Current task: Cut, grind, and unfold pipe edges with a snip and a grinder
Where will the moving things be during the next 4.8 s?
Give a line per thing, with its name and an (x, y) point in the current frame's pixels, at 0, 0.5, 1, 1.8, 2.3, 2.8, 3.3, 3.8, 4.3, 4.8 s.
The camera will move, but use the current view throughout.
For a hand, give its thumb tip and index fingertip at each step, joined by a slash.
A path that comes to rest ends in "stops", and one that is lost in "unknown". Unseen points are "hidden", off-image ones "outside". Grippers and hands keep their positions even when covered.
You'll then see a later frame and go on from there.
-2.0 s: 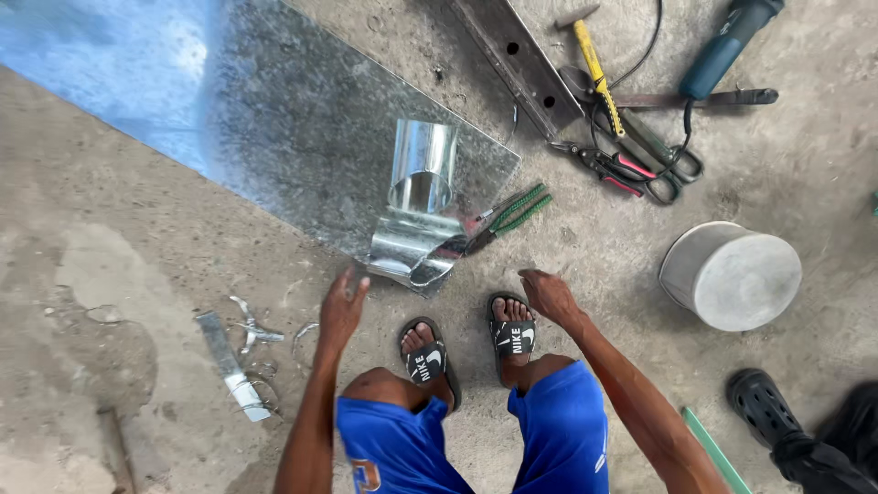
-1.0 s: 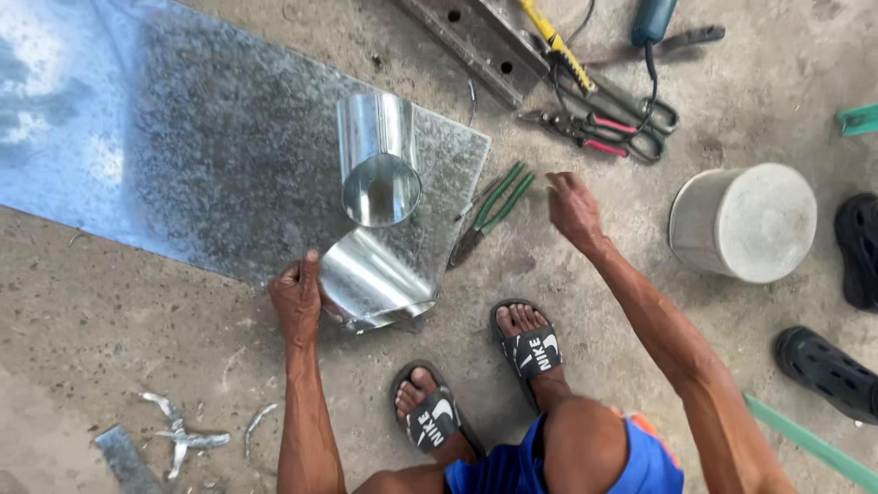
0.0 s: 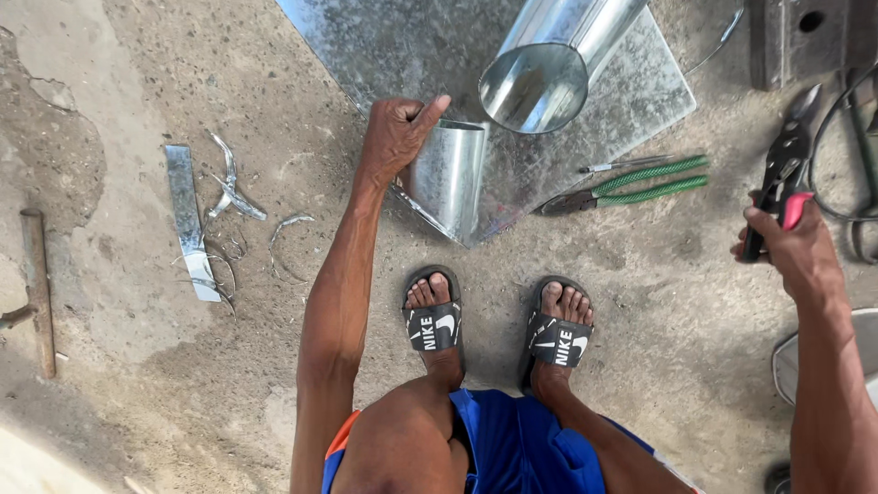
short galvanized metal pipe section: (446, 178) (447, 173) (453, 172) (455, 164) (453, 156) (457, 154) (458, 154) (460, 154) (464, 155) (467, 156)
red-handled tin snips: (782, 178) (677, 284) (550, 277) (489, 288) (482, 292) (484, 281) (485, 276) (488, 277) stops
left hand: (446, 101)/(404, 134) (439, 111)/(407, 136) (451, 109)/(418, 138) (442, 100)/(412, 128) (438, 96)/(406, 124) (444, 97)/(410, 126) (449, 97)/(410, 123) (453, 99)/(416, 127) (457, 98)/(422, 129) (462, 99)/(426, 128)
right hand: (748, 207)/(762, 205) (641, 306)/(638, 295) (538, 317)/(541, 335) (496, 336)/(487, 325) (497, 341)/(488, 329) (495, 327)/(488, 320) (491, 322)/(493, 321) (494, 321)/(500, 323) (495, 321)/(491, 320) (496, 324)/(514, 321)

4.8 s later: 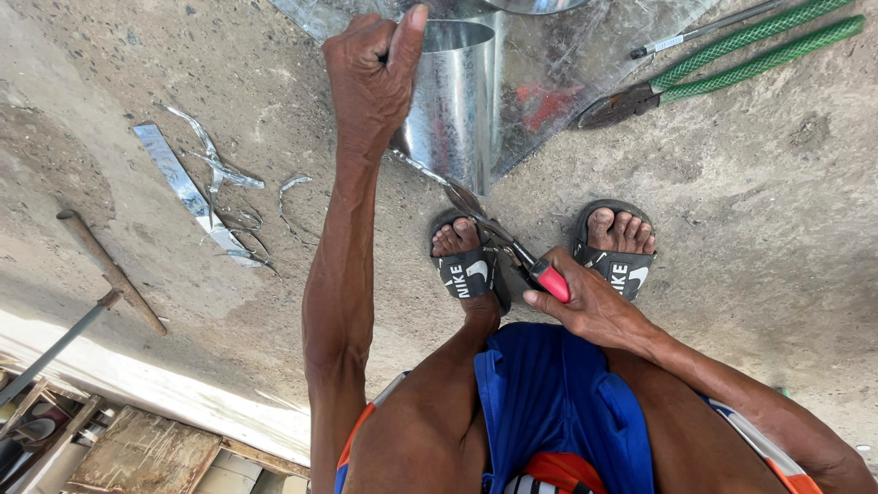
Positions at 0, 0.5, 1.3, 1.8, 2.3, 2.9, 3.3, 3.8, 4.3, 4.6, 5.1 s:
short galvanized metal pipe section: (449, 104) (452, 108) (456, 108) (458, 107) (458, 110) (458, 112) (460, 114) (456, 126) (462, 131) stops
red-handled tin snips: (514, 247) (518, 243) (522, 245) (517, 240) (521, 247) (523, 246) (527, 252) (530, 249) (534, 244) stops
left hand: (422, 14)/(383, 74) (432, 37)/(389, 75) (437, 17)/(387, 70) (446, 16)/(394, 70) (450, 17)/(393, 70) (449, 23)/(397, 75) (450, 29)/(410, 80) (456, 27)/(402, 82) (464, 33)/(419, 88) (468, 32)/(428, 88) (473, 32)/(421, 87)
right hand: (527, 296)/(549, 285) (531, 293)/(531, 272) (535, 295)/(538, 286) (531, 293)/(520, 250) (533, 302)/(525, 246) (534, 299)/(528, 245) (541, 314)/(535, 265) (538, 297)/(554, 286) (542, 294)/(558, 284) (548, 298)/(572, 298) (552, 289)/(564, 282)

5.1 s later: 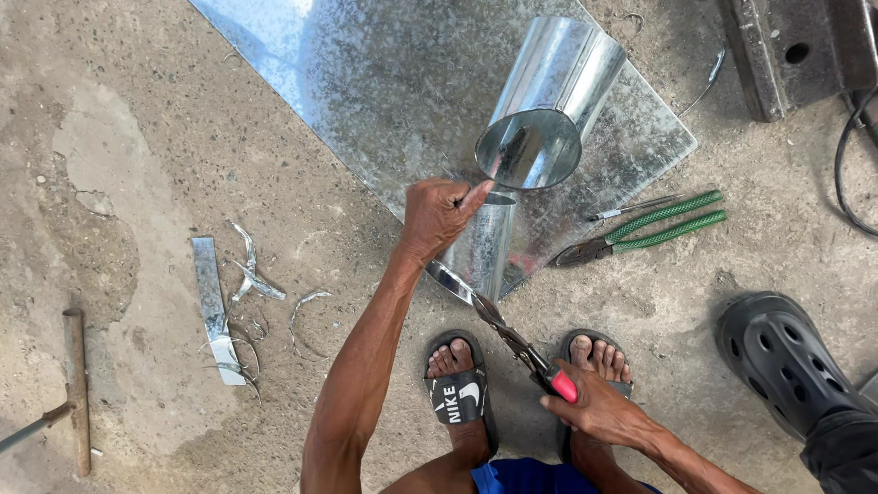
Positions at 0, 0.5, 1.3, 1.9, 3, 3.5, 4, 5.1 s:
short galvanized metal pipe section: (479, 247) (482, 240) (494, 237) (494, 238) (493, 236) (523, 225) (479, 236) (485, 242)
red-handled tin snips: (530, 357) (525, 354) (526, 357) (528, 351) (529, 349) (541, 347) (522, 349) (518, 372)
left hand: (488, 186)/(450, 215) (486, 181)/(449, 212) (497, 180)/(461, 209) (496, 181)/(460, 209) (498, 185)/(464, 212) (542, 184)/(512, 206) (481, 179)/(451, 214) (491, 186)/(468, 215)
right hand: (541, 399)/(552, 394) (535, 396)/(532, 391) (539, 397)/(539, 379) (542, 389)/(524, 351) (550, 384)/(544, 369) (547, 383)/(546, 346) (528, 384)/(519, 361) (514, 419)/(523, 413)

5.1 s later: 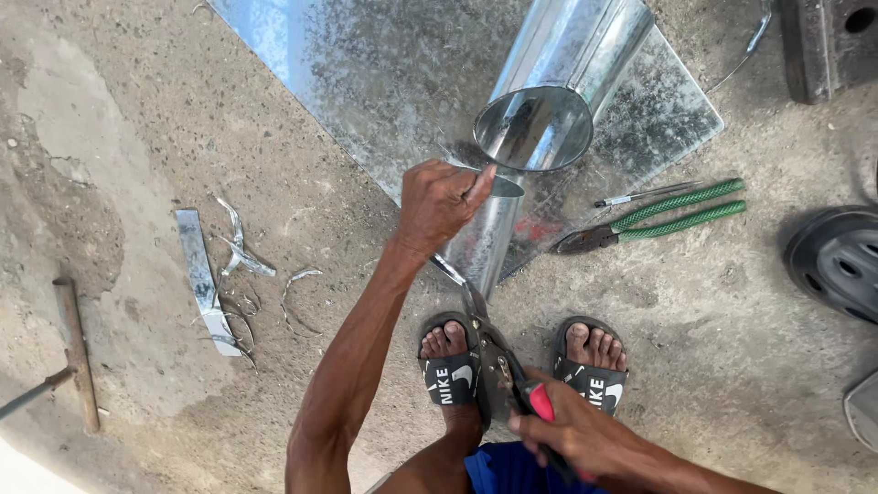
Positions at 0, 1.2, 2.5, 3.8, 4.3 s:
short galvanized metal pipe section: (483, 233) (489, 233) (501, 229) (510, 227) (513, 226)
red-handled tin snips: (512, 375) (519, 340) (524, 334) stops
left hand: (492, 172)/(466, 203) (498, 168)/(462, 204) (515, 172)/(475, 204) (522, 170)/(484, 205) (530, 168)/(494, 204)
right hand: (505, 424)/(515, 417) (524, 386)/(530, 376) (530, 386)/(524, 356) (540, 374)/(529, 340) (539, 375)/(534, 342)

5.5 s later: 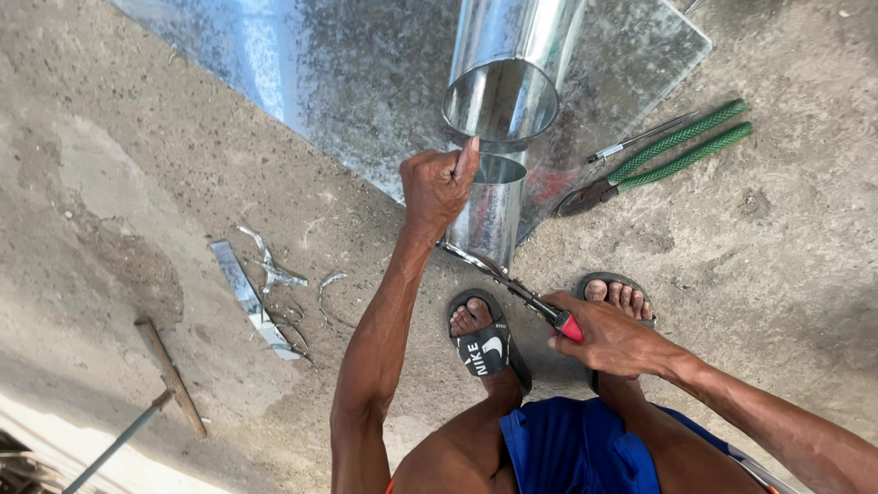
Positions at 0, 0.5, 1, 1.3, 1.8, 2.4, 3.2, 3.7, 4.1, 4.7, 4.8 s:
short galvanized metal pipe section: (487, 210) (491, 207) (500, 209) (502, 210) (503, 211) (507, 212) (519, 211) (520, 207) (520, 208) (522, 216) (524, 216)
left hand: (472, 138)/(464, 186) (490, 147)/(465, 188) (507, 148)/(479, 190) (510, 152)/(478, 192) (508, 149)/(484, 191) (510, 149)/(490, 190) (518, 151)/(500, 192) (521, 148)/(501, 186) (518, 148)/(503, 187) (527, 155)/(507, 193) (534, 158)/(511, 194)
right hand: (556, 342)/(542, 310) (565, 333)/(551, 303) (565, 336)/(554, 308) (562, 342)/(551, 311) (569, 335)/(554, 307) (572, 333)/(559, 309) (573, 337)/(561, 308) (565, 338)/(555, 309) (570, 342)/(561, 315) (570, 332)/(561, 305) (577, 340)/(568, 314)

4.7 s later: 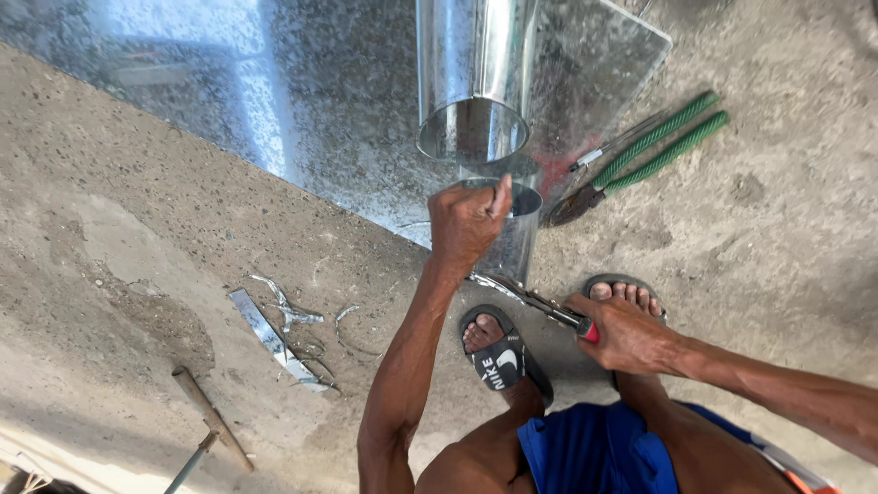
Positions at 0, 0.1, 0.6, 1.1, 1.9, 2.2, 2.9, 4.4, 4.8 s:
short galvanized metal pipe section: (510, 239) (513, 238) (514, 239) (517, 238) (515, 231) (515, 225) (481, 261) (481, 170) (476, 260)
red-handled tin snips: (560, 313) (562, 315) (564, 316) (565, 313) (564, 306) (572, 298) (597, 359) hidden (702, 275)
left hand: (506, 180)/(493, 218) (514, 182)/(497, 219) (515, 181)/(497, 219) (512, 180)/(501, 215) (515, 178)/(503, 215) (519, 176)/(504, 215) (532, 209)/(489, 238) (460, 176)/(461, 158) (482, 261)/(447, 227)
right hand: (579, 342)/(567, 315) (586, 349)/(575, 322) (581, 354)/(576, 327) (579, 347)/(574, 317) (584, 344)/(597, 326) (584, 339)/(595, 319) (605, 376)/(594, 328) outside outside

